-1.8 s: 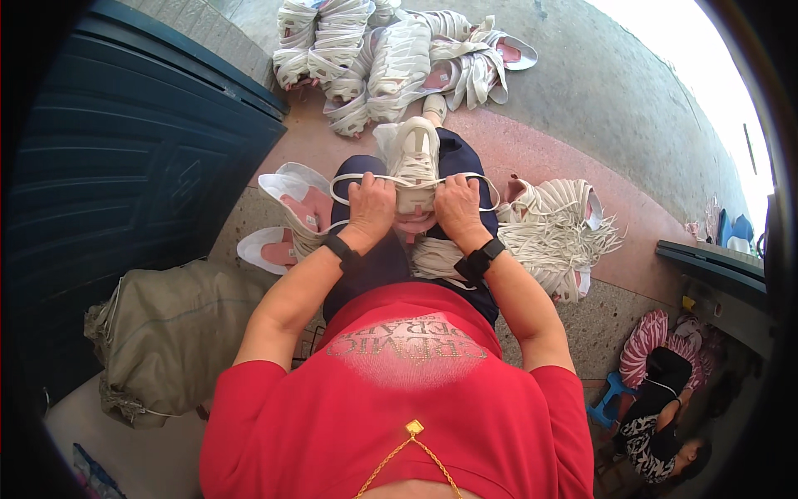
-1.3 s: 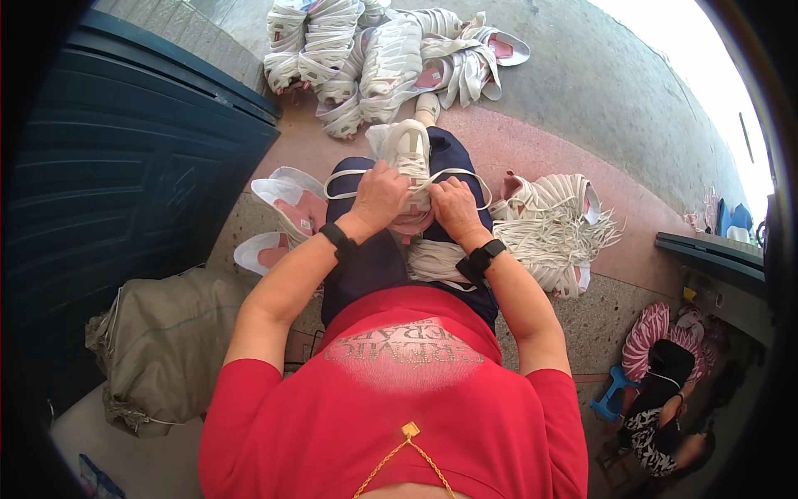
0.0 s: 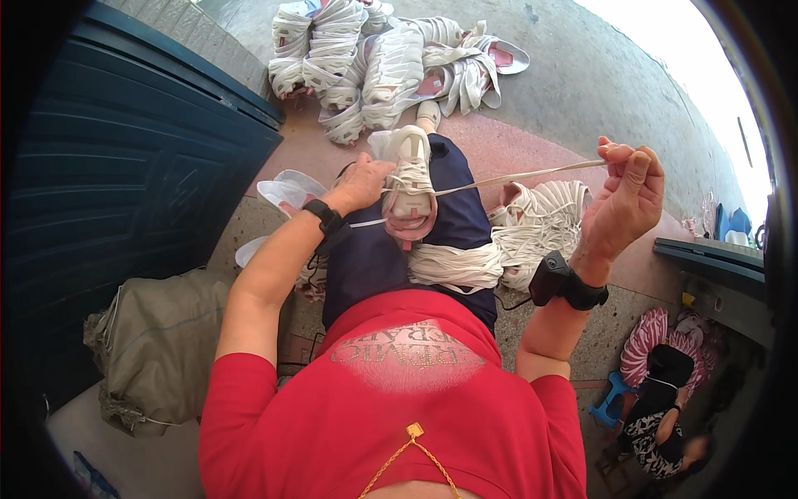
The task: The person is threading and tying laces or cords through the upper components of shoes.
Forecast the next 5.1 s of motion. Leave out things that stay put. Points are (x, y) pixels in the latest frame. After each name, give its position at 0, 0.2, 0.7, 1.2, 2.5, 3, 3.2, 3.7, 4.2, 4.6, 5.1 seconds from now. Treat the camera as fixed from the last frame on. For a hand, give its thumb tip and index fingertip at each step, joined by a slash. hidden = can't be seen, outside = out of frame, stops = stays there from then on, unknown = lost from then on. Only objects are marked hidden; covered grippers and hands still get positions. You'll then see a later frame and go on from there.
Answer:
flat cream shoelace: (480, 183) (485, 179) (462, 198) (487, 181) (461, 161) (479, 154) (450, 171) (420, 190) (413, 189) stops
left hand: (385, 180)/(392, 170) (406, 180)/(407, 172) (421, 172)/(417, 168) (433, 177)/(439, 175) (413, 189)/(418, 179) (435, 176)/(435, 186) (397, 131)/(409, 140) (367, 179)/(368, 187) (382, 195)/(376, 199) (388, 192)/(381, 196) (394, 193)/(385, 194)
right hand: (637, 156)/(631, 142) (605, 143)/(598, 133) (514, 155)/(503, 156) (607, 142)/(590, 128) (548, 138)/(533, 138) (545, 112)/(532, 119) (520, 143)/(513, 153) (476, 202)/(477, 199) (444, 218)/(443, 219) (440, 201)/(438, 201) (431, 199)/(438, 200)

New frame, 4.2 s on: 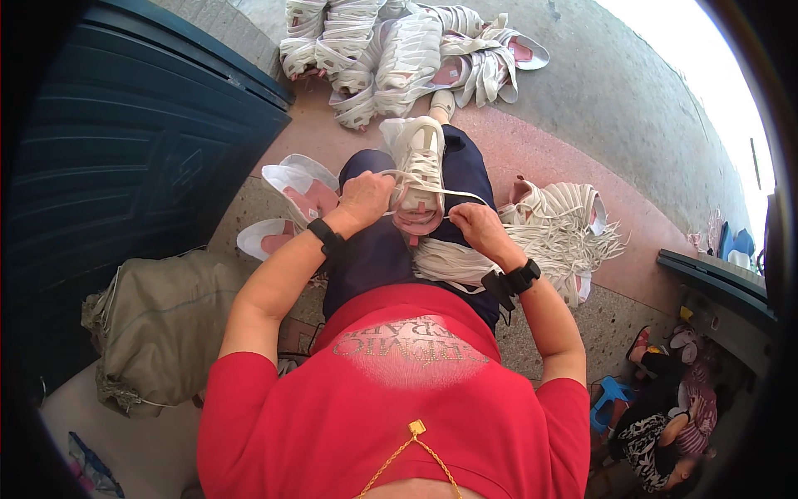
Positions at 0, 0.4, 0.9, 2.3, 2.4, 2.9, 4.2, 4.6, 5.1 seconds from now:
white and pink shoe upper: (419, 176) (420, 176) (420, 176) (395, 178) (395, 178) (380, 176) (421, 223) (418, 217) hidden
white and pink shoe upper: (303, 188) (303, 188) (303, 188) (303, 188) (303, 188) (294, 195) (425, 171) (414, 182) (417, 171)
flat cream shoelace: (424, 186) (423, 181) (423, 181) (396, 179) (392, 178) (393, 180) hidden hidden hidden
left hand: (391, 190)/(384, 193) (397, 187)/(389, 190) (404, 188)/(394, 189) outside (285, 485)/(293, 474) (260, 190)/(260, 188) (396, 235)/(403, 209) (397, 238)/(401, 217) (404, 216)/(393, 202)
right hand: (454, 218)/(453, 218) (451, 199)/(449, 199) (442, 197)/(449, 197) (469, 145)/(460, 135) (442, 178)/(436, 171) (401, 216)/(398, 208) (467, 174)/(444, 171) (440, 203)/(426, 204) (431, 205)/(445, 194)

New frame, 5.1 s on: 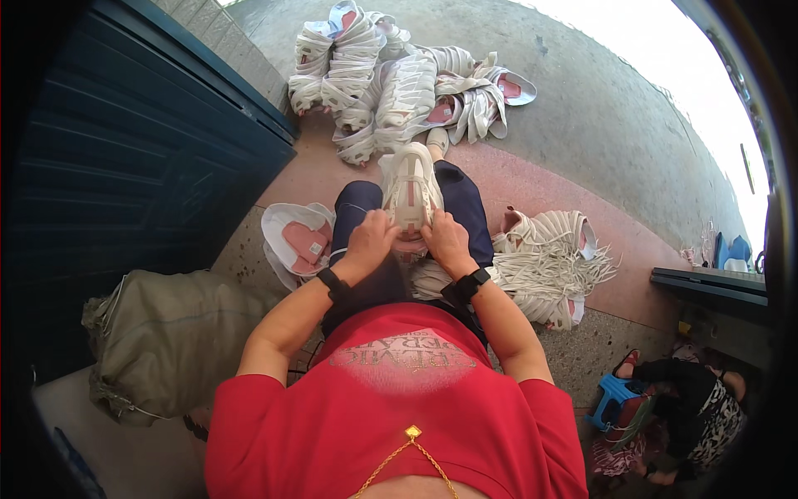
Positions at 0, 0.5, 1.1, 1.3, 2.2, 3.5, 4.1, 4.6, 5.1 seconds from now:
flat cream shoelace: hidden hidden (436, 260) (443, 283) (450, 269) (463, 255) (459, 255) (409, 180) (410, 179)
left hand: (399, 237)/(390, 224) (396, 215)/(393, 210) (427, 259)/(429, 253) (430, 292)/(430, 287) (445, 262)/(448, 261) (447, 296)/(444, 291) (405, 292)/(403, 284) (399, 185)/(400, 177) (398, 183)/(399, 172)
right hand: (423, 228)/(436, 219) (435, 236)/(439, 236) (447, 268)/(445, 264) (449, 297)/(448, 296) (437, 243)/(434, 242) (475, 235)/(484, 243) (457, 217)/(451, 217) (421, 184)/(424, 187) (421, 179)/(425, 184)

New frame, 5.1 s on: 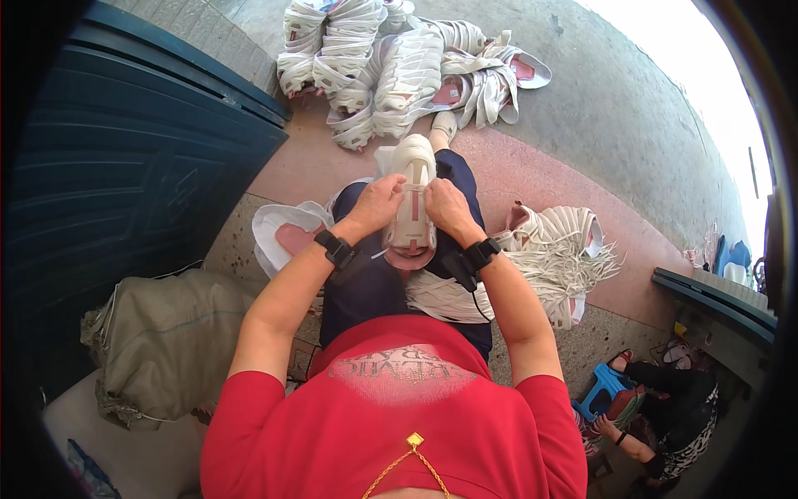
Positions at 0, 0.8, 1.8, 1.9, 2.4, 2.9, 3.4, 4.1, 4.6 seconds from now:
flat cream shoelace: (415, 188) (410, 187) (418, 181) (419, 181) (392, 211) (368, 344) (428, 202) (429, 185) (429, 179)
left hand: (401, 195)/(403, 181) (396, 186)/(401, 174) (406, 196)/(417, 175) (392, 195)/(399, 182) (67, 301)/(66, 298) (45, 278)/(47, 274) (394, 208)/(394, 208) (421, 193)/(424, 196) (404, 190)/(407, 183)
right hand: (428, 189)/(432, 193) (421, 191)/(421, 190) (421, 190)/(422, 182) (429, 196)/(432, 186) (536, 255)/(535, 249) (723, 304)/(728, 292) (478, 227)/(474, 222) (439, 197)/(437, 193) (424, 209)/(431, 200)

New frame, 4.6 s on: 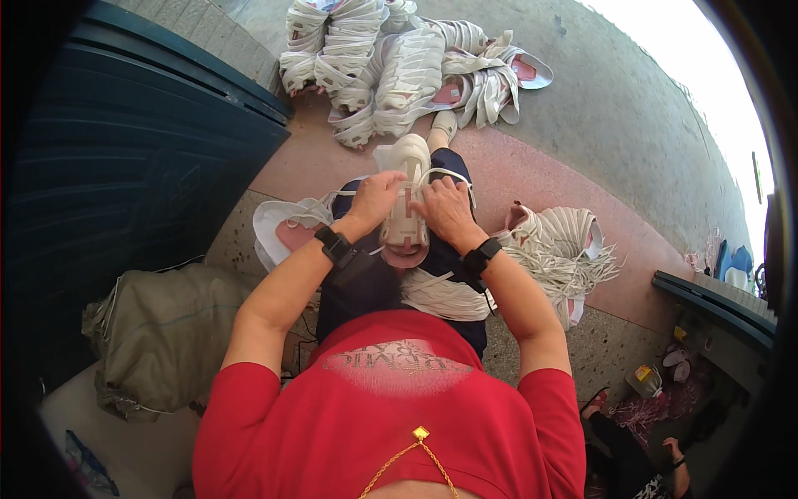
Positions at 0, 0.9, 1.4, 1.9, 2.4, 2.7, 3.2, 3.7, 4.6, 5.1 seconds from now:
flat cream shoelace: (426, 176) (422, 203) (434, 215) (446, 208) (439, 253) (440, 210) (399, 177) (407, 180) (407, 195) (427, 222)
left hand: (401, 185)/(405, 180) (365, 218)/(369, 216) (407, 191)/(408, 197) (423, 181)/(419, 181) (423, 181)/(418, 181) (411, 182)/(413, 182) (389, 184)/(386, 184) (397, 186)/(395, 184) (395, 209)/(401, 198) (459, 287)/(466, 279)
right hand: (422, 205)/(428, 197) (590, 273)/(584, 273) (516, 201)/(512, 207) (430, 238)/(433, 246) (448, 300)/(462, 309) (515, 222)/(511, 224) (407, 184)/(421, 186) (415, 178)/(424, 188) (402, 211)/(409, 213) (452, 228)/(442, 231)

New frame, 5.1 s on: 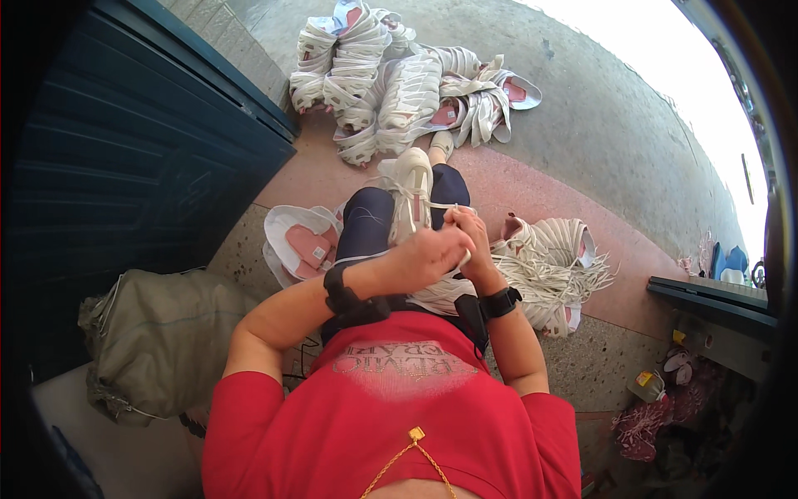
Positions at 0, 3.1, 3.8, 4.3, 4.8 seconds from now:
flat cream shoelace: (433, 206) (551, 179) (553, 151) (564, 117) (416, 207)
left hand: (464, 257)/(469, 252) (436, 196)/(436, 186) (435, 183)/(443, 178) (413, 145)/(416, 162) (192, 186)/(195, 190)

